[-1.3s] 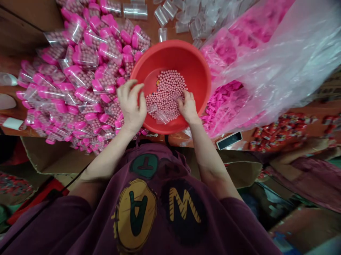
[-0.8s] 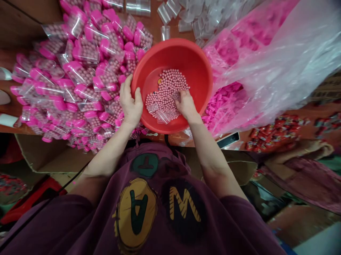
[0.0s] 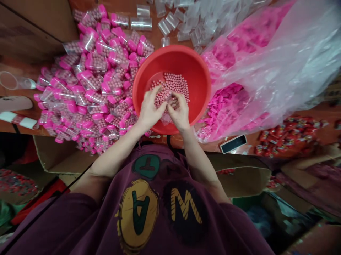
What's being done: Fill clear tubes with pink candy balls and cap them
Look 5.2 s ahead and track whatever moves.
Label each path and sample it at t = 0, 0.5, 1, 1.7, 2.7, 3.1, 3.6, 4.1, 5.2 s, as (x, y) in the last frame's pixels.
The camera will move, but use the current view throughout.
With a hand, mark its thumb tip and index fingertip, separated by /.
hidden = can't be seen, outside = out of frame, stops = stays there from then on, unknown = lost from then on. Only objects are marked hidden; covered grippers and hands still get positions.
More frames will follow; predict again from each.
clear plastic tube: (171, 100) (176, 103) (182, 113) (176, 113) (172, 120) (174, 120) (171, 120) hidden hidden
pink plastic cap: hidden hidden hidden (186, 114) (177, 117) (180, 117) (176, 117) hidden hidden
clear plastic tube: hidden hidden hidden hidden hidden hidden hidden (170, 109) (168, 95)
left hand: (165, 99)/(162, 88) (176, 95)/(180, 97) (184, 109)/(186, 109) (185, 118)/(181, 111) (186, 121)/(179, 124) (186, 121)/(179, 123) (184, 119)/(176, 126) (127, 96)/(123, 87) (138, 94)/(139, 91)
right hand: (165, 102)/(168, 93) (215, 114)/(211, 109) (202, 121)/(200, 116) (191, 118)/(187, 112) (184, 125)/(178, 121) (177, 126)/(178, 111) (168, 124)/(174, 110) (168, 110)/(165, 105) (171, 97)/(166, 93)

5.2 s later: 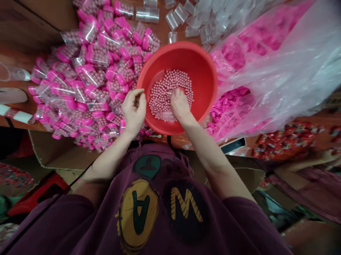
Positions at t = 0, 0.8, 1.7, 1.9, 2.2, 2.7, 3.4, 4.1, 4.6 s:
clear plastic tube: (172, 94) (175, 105) (184, 119) (182, 125) (186, 124) (187, 113) (175, 111) (173, 115) (173, 121)
pink plastic cap: hidden hidden hidden hidden hidden (214, 111) (190, 105) (178, 110) (178, 118)
left hand: (142, 94)/(143, 90) (175, 106)/(177, 101) (186, 116)/(190, 116) (189, 120)/(187, 120) (190, 120)/(187, 121) (184, 115)/(189, 107) (172, 111)/(178, 104) (177, 111)/(179, 108) (181, 119)/(181, 117)
right hand: (175, 97)/(170, 92) (192, 108)/(188, 99) (205, 118)/(201, 114) (217, 120)/(213, 116) (209, 108)/(212, 107) (215, 114)/(219, 104) (190, 110)/(191, 100) (182, 115)/(176, 109) (186, 121)/(178, 114)

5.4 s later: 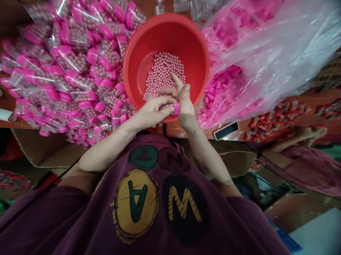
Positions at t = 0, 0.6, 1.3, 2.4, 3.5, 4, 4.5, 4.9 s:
clear plastic tube: hidden (154, 97) (167, 99) (171, 93) (160, 81) (154, 87) (161, 87) (171, 87)
left hand: (178, 110)/(178, 111) (117, 75)/(116, 62) (150, 94)/(151, 95) (167, 94)/(168, 91) (157, 85)/(157, 77) (155, 88)/(156, 79) (162, 93)/(167, 83) (169, 92)/(174, 81)
right hand: (189, 80)/(166, 71) (154, 99)/(152, 94) (174, 97)/(173, 94) (167, 98)/(171, 84) (159, 87)/(163, 76) (164, 92)/(165, 85) (171, 88)/(163, 81) (181, 86)/(177, 78)

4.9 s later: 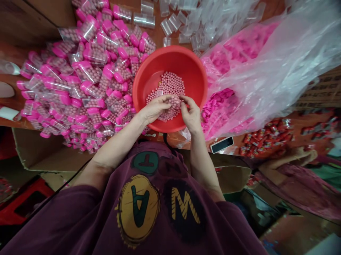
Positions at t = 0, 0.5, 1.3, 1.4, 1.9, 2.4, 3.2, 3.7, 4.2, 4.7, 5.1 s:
clear plastic tube: (174, 102) (168, 98) (168, 97) (170, 96) (165, 98) (161, 88) (170, 111) (185, 123) (196, 122) (191, 126) (190, 128)
pink plastic cap: hidden hidden hidden hidden hidden hidden hidden hidden (204, 119) (199, 124) (195, 125)
clear plastic tube: hidden hidden hidden hidden (187, 36) (185, 28) (161, 99) stops
left hand: (172, 106)/(176, 98) (170, 101)/(173, 95) (168, 89)/(172, 95) (172, 91)/(172, 96) (174, 94)/(169, 99) (167, 86)/(164, 91) (175, 101)/(172, 106) (191, 118)/(189, 120) (203, 121)/(201, 116) (198, 123)/(197, 120) (197, 124)/(196, 123)
right hand: (182, 102)/(179, 95) (170, 107)/(169, 101) (171, 96)/(170, 95) (175, 94)/(174, 94) (190, 36)/(186, 35) (183, 13)/(180, 10) (207, 119)/(205, 115) (209, 115)/(208, 111) (210, 121)/(207, 118) (201, 128)/(197, 120) (199, 130)/(193, 121)

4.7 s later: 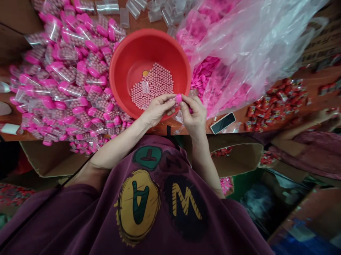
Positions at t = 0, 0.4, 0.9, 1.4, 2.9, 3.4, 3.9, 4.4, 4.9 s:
clear plastic tube: (173, 103) (171, 106) (173, 115) (169, 111) hidden hidden hidden hidden hidden
pink plastic cap: (178, 98) (176, 101) (179, 116) (175, 111) hidden hidden hidden hidden hidden
clear plastic tube: (145, 87) (145, 87) (145, 87) (145, 87) (149, 82) (150, 93) (151, 90) (151, 87) (150, 83)
left hand: (179, 99)/(178, 96) (178, 100)/(176, 100) (182, 114)/(177, 115) (175, 109)/(171, 109) (136, 90)/(137, 82) (149, 98)/(153, 92) (142, 92)/(139, 82) unknown
right hand: (181, 102)/(177, 95) (179, 105)/(174, 98) (196, 91)/(171, 88) (196, 91)/(176, 91) (144, 85)/(148, 74) (153, 98)/(152, 88) (168, 77)/(163, 78) (150, 90)/(148, 82) (161, 80)/(157, 75)

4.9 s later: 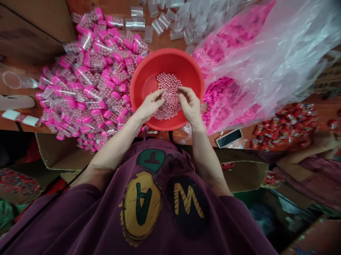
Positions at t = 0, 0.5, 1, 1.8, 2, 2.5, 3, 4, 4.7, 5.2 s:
clear plastic tube: (166, 96) (168, 104) (165, 106) (184, 113) (176, 112) (129, 107) (143, 98) (165, 110) (175, 134) (168, 127)
pink plastic cap: hidden hidden hidden (195, 102) (153, 87) (145, 96) (147, 89) (164, 110) (181, 142) (172, 129)
left hand: (164, 100)/(169, 90) (163, 108)/(173, 98) (164, 105)/(168, 101) (190, 117)/(186, 111) (185, 114)/(182, 110) (138, 104)/(134, 102) (151, 98)/(149, 93) (174, 107)/(171, 106) (187, 132)/(177, 132) (177, 128)/(173, 127)
right hand: (178, 95)/(174, 90) (173, 104)/(176, 102) (177, 104)/(176, 98) (212, 106)/(207, 108) (197, 102)/(194, 105) (153, 96)/(151, 95) (158, 88)/(156, 84) (175, 110)/(167, 104) (183, 107)/(159, 101) (183, 105)/(168, 107)

